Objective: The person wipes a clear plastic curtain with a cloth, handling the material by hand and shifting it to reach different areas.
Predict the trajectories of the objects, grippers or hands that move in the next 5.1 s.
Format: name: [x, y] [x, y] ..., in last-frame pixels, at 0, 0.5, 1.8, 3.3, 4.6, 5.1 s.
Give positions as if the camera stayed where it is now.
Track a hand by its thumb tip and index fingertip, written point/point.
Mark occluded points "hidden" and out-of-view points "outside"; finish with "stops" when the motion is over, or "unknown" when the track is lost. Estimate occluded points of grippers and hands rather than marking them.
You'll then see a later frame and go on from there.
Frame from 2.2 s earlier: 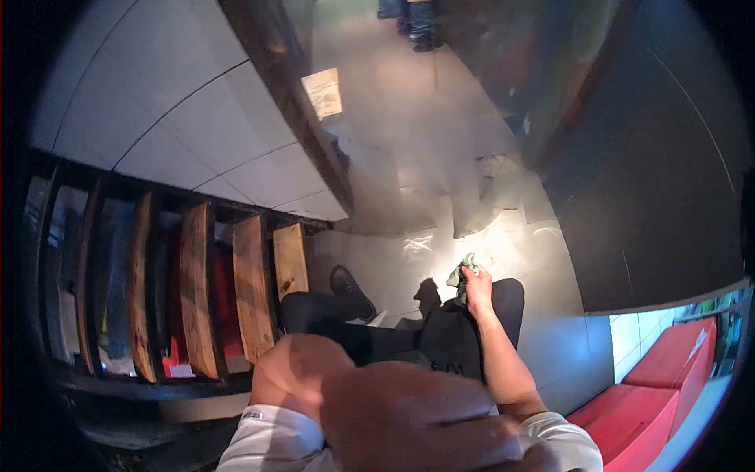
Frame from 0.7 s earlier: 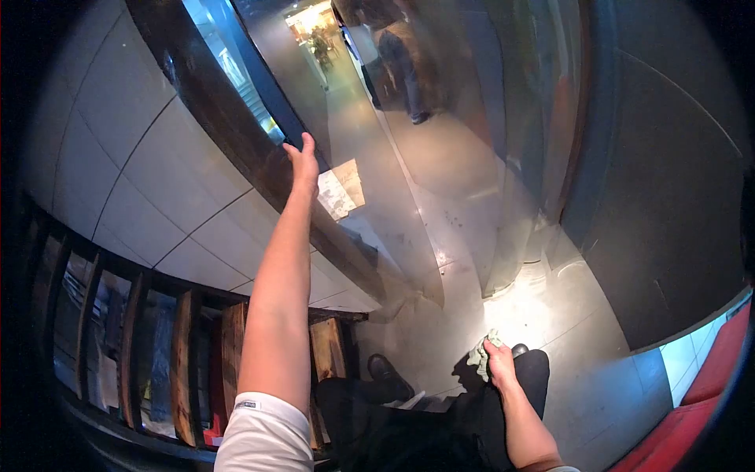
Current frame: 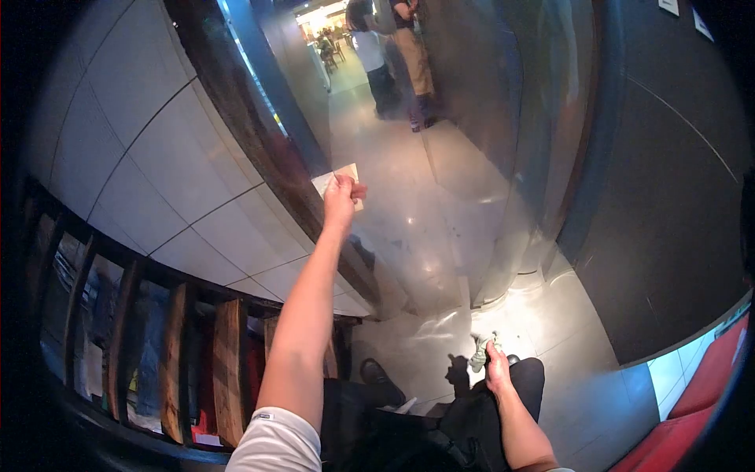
light green cloth: [481, 349] [482, 257] [352, 240] [442, 298] [452, 367] [483, 336]
clear plastic curtain strip: [375, 183] [274, 280] [80, 355] [343, 285] [369, 257] [353, 250]
left hand: [344, 172]/[353, 181] [400, 290]/[365, 274] [368, 322]/[333, 293] [374, 278]/[330, 269] [358, 274]/[321, 263] [378, 340]/[380, 336]
right hand: [491, 341]/[481, 341] [508, 238]/[474, 237] [410, 81]/[303, 124] [439, 295]/[436, 287] [443, 358]/[448, 357] [464, 345]/[462, 338]

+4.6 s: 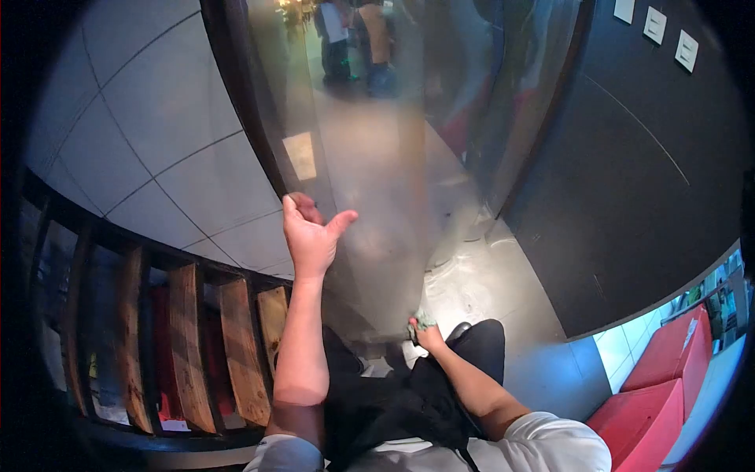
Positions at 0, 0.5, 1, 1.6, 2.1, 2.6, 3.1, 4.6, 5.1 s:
light green cloth: [419, 326] [455, 289] [327, 71] [337, 118] [365, 269] [373, 14] [375, 293] [466, 265] [386, 300]
clear plastic curtain strip: [366, 201] [368, 188] [354, 200] [346, 201] [365, 175] [372, 178] [360, 204] [403, 214] [386, 222]
left hand: [357, 215]/[314, 206] [359, 292]/[359, 288] [389, 323]/[396, 307] [361, 299]/[366, 285] [379, 316]/[381, 300] [372, 312]/[381, 308] [376, 306]/[375, 294] [382, 298]/[381, 282] [389, 327]/[386, 303]
right hand: [410, 316]/[414, 316] [437, 298]/[434, 291] [322, 97]/[290, 64] [327, 148]/[297, 115] [366, 272]/[326, 259] [336, 48]/[304, 12] [384, 297]/[351, 288] [451, 282]/[440, 274] [366, 327]/[370, 293]

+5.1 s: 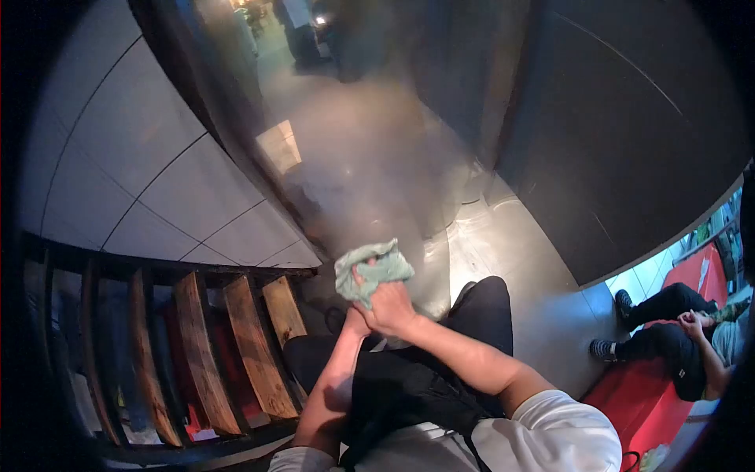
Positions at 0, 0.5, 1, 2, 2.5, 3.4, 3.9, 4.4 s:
light green cloth: [372, 268] [401, 110] [428, 289] [394, 283] [395, 272] [462, 227] [367, 310] [351, 307]
clear plastic curtain strip: [360, 189] [349, 188] [352, 205] [350, 201] [352, 205] [363, 218] [293, 202] [321, 204]
left hand: [383, 297]/[376, 272] [380, 297]/[381, 279] [344, 271]/[351, 261] [310, 265]/[397, 227] [317, 272]/[388, 226] [329, 289]/[401, 234] [311, 239]/[313, 213] [307, 238]/[362, 183]
right hand: [356, 300]/[354, 264] [396, 111]/[386, 105] [412, 289]/[417, 288] [381, 312]/[380, 297] [382, 311]/[380, 301] [457, 223]/[444, 218] [371, 342]/[363, 325] [349, 351]/[341, 327]

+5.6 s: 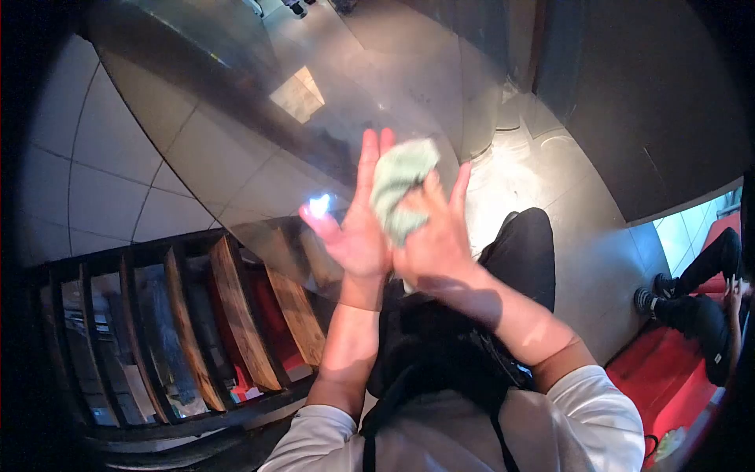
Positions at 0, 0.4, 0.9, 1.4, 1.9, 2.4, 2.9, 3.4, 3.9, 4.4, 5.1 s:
light green cloth: [402, 185] [481, 168] [376, 229] [364, 188] [369, 236] [373, 257] [431, 186] [394, 196] [410, 211] [418, 192] [373, 264]
clear plastic curtain strip: [313, 159] [301, 161] [319, 153] [328, 140] [337, 152] [348, 145] [387, 149] [306, 156] [324, 125] [329, 152] [320, 157]
left hand: [292, 211]/[375, 134] [281, 204]/[363, 132] [290, 205]/[380, 128] [280, 216]/[370, 135] [288, 210]/[366, 132] [290, 200]/[361, 126] [327, 228]/[393, 177] [291, 207]/[347, 143] [305, 210]/[371, 146] [313, 214]/[389, 148] [302, 211]/[368, 151]
right hand: [388, 230]/[388, 201] [460, 169]/[452, 154] [376, 257]/[366, 232] [359, 240]/[355, 210] [360, 271]/[357, 238] [363, 291]/[351, 246] [415, 155]/[414, 138] [387, 206]/[375, 164] [387, 207]/[385, 163] [380, 186]/[399, 131] [377, 253]/[363, 215]

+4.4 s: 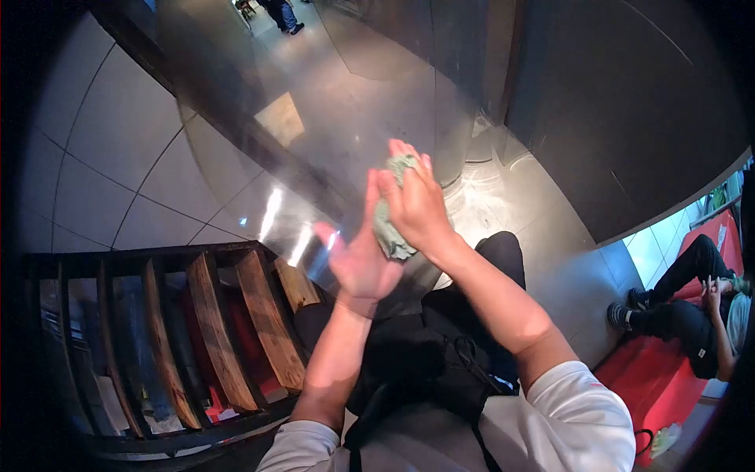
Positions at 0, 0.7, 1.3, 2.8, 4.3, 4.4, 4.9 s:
light green cloth: [395, 210] [354, 273] [487, 190] [387, 193] [393, 218] [414, 178] [360, 256]
clear plastic curtain strip: [319, 171] [310, 175] [296, 182] [313, 165] [319, 182] [328, 172] [336, 164]
left hand: [302, 225]/[371, 170] [290, 223]/[352, 173] [255, 222]/[307, 161] [269, 205]/[326, 153] [295, 226]/[356, 175] [291, 211]/[359, 165] [286, 206]/[350, 152]
right hand: [362, 204]/[380, 156] [357, 265]/[346, 229] [523, 163]/[499, 141] [393, 181]/[391, 158] [385, 242]/[375, 201] [400, 196]/[402, 159] [363, 268]/[336, 242]

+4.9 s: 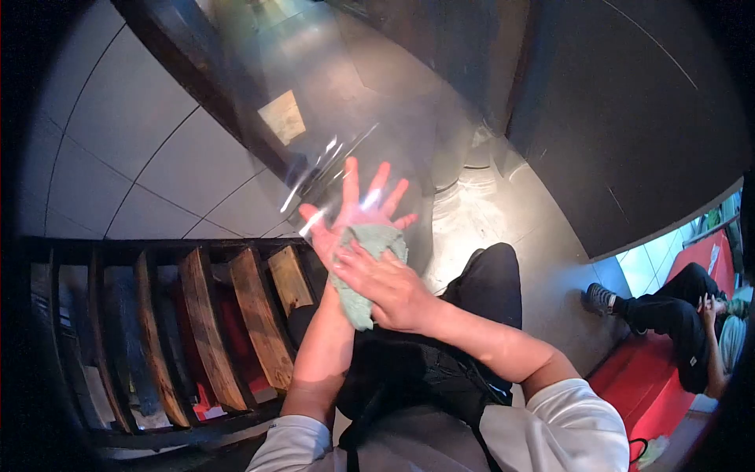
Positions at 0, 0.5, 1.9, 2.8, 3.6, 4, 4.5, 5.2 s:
light green cloth: [367, 265] [369, 260] [368, 267] [402, 184] [477, 283] [444, 204] [432, 177] [412, 187]
clear plastic curtain strip: [348, 171] [351, 176] [352, 177] [370, 191] [292, 199] [325, 191] [368, 193] [357, 186]
left hand: [294, 211]/[361, 159] [288, 225]/[349, 170] [287, 214]/[351, 161] [311, 143]/[348, 117] [227, 127]/[236, 114] [268, 118]/[277, 105] [340, 206]/[379, 186] [351, 219]/[377, 187]
right hand: [368, 277]/[344, 250] [370, 272]/[344, 245] [367, 279]/[344, 245] [381, 189]/[398, 180] [462, 285]/[468, 277] [449, 209]/[434, 198] [415, 183]/[420, 183] [381, 227]/[384, 208]

